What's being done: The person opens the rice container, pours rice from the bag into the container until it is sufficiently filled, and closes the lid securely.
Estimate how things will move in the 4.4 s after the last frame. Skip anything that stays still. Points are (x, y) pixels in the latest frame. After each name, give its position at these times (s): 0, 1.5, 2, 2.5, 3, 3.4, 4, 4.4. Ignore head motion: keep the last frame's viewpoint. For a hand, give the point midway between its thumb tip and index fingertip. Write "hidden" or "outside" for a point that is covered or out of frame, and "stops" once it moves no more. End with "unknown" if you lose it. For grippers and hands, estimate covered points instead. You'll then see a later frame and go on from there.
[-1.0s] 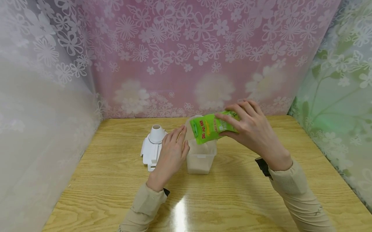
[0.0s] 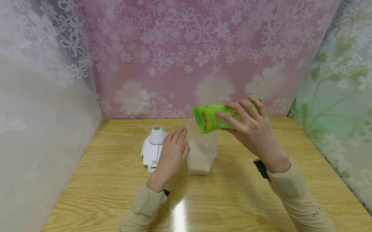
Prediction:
green rice bag: (223, 117) (221, 122) (218, 122) (218, 123) (227, 123) (241, 125) (242, 140) (245, 141)
right hand: (224, 121) (224, 127) (221, 128) (232, 124) (242, 121) (252, 124) (249, 135) (248, 137)

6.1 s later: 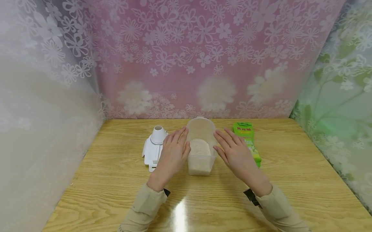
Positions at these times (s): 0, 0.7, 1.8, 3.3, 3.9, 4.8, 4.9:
white lid with cone-shaped cup: (155, 148) (155, 148) (163, 148) (184, 131) (203, 135) (201, 138) (201, 138)
left hand: (192, 135) (173, 136) (160, 151) (177, 137) (200, 138) (207, 143) (207, 144)

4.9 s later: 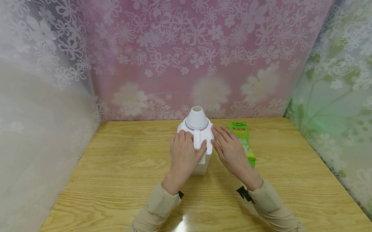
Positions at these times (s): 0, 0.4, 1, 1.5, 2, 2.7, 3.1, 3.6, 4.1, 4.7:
left hand: (203, 142) (201, 142) (186, 133) (185, 135) (185, 135) (185, 135) (186, 135) (184, 135) (185, 145) (184, 145)

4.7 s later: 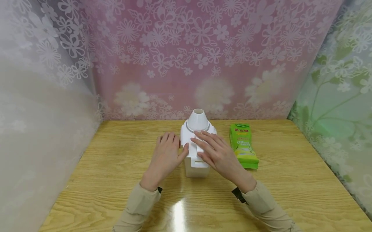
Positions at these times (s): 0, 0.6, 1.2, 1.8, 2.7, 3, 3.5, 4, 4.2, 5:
left hand: (187, 147) (186, 147) (185, 146) (186, 147) (186, 140) (189, 138) stops
right hand: (198, 147) (198, 147) (198, 147) (199, 147) (199, 147) (200, 147) (218, 133) (218, 144) stops

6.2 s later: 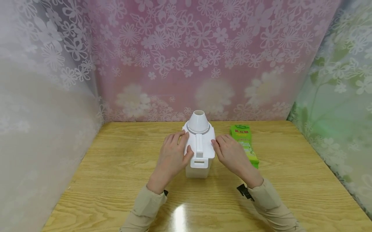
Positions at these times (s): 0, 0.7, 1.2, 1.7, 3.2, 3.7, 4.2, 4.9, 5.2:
left hand: (192, 140) (193, 140) (206, 146) (206, 146) (188, 141) (186, 138) (185, 136) (177, 141) (182, 148)
right hand: (218, 144) (220, 133) (214, 122) (215, 124) (229, 137) (229, 144) (222, 139) stops

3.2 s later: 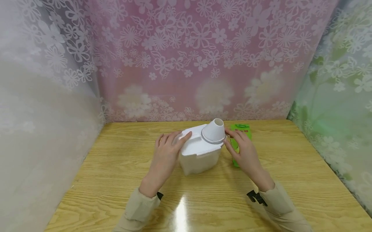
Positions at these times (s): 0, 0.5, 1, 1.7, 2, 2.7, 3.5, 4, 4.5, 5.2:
left hand: (188, 140) (186, 137) (185, 135) (177, 140) (182, 147) stops
right hand: (228, 136) (228, 143) (221, 138) (221, 137) (221, 136) (221, 137) (228, 144) stops

